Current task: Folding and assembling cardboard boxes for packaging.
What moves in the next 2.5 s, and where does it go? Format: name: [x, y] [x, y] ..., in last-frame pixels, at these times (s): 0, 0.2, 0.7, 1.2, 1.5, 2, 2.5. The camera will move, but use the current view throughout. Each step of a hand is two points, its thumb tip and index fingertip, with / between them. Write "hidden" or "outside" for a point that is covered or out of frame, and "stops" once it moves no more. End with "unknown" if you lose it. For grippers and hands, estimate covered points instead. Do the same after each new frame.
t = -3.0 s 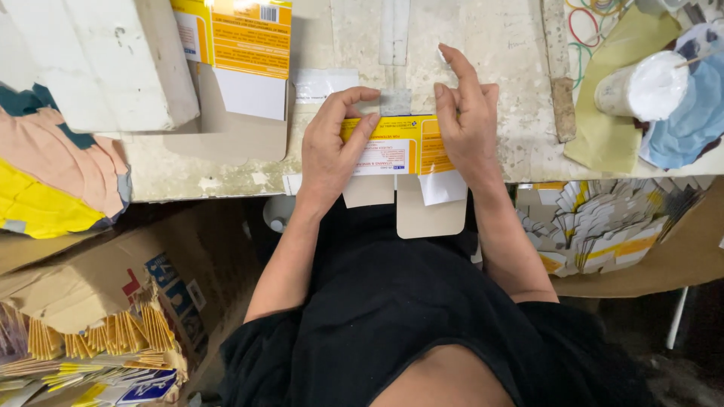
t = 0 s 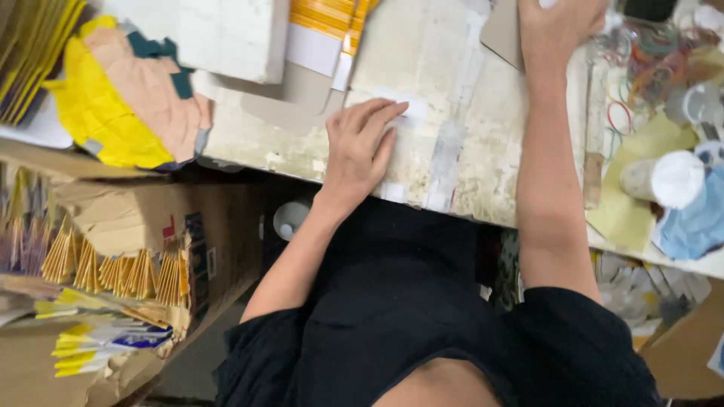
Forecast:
yellow and white cardboard carton: hidden [538, 8] outside [447, 132] [441, 158] [439, 168] [430, 176]
left hand: [393, 130]/[403, 103] [384, 133]/[390, 108] [385, 129]/[389, 106] [394, 110]/[385, 58] [409, 120]/[423, 137] [418, 142]/[425, 146] [402, 161]/[394, 106]

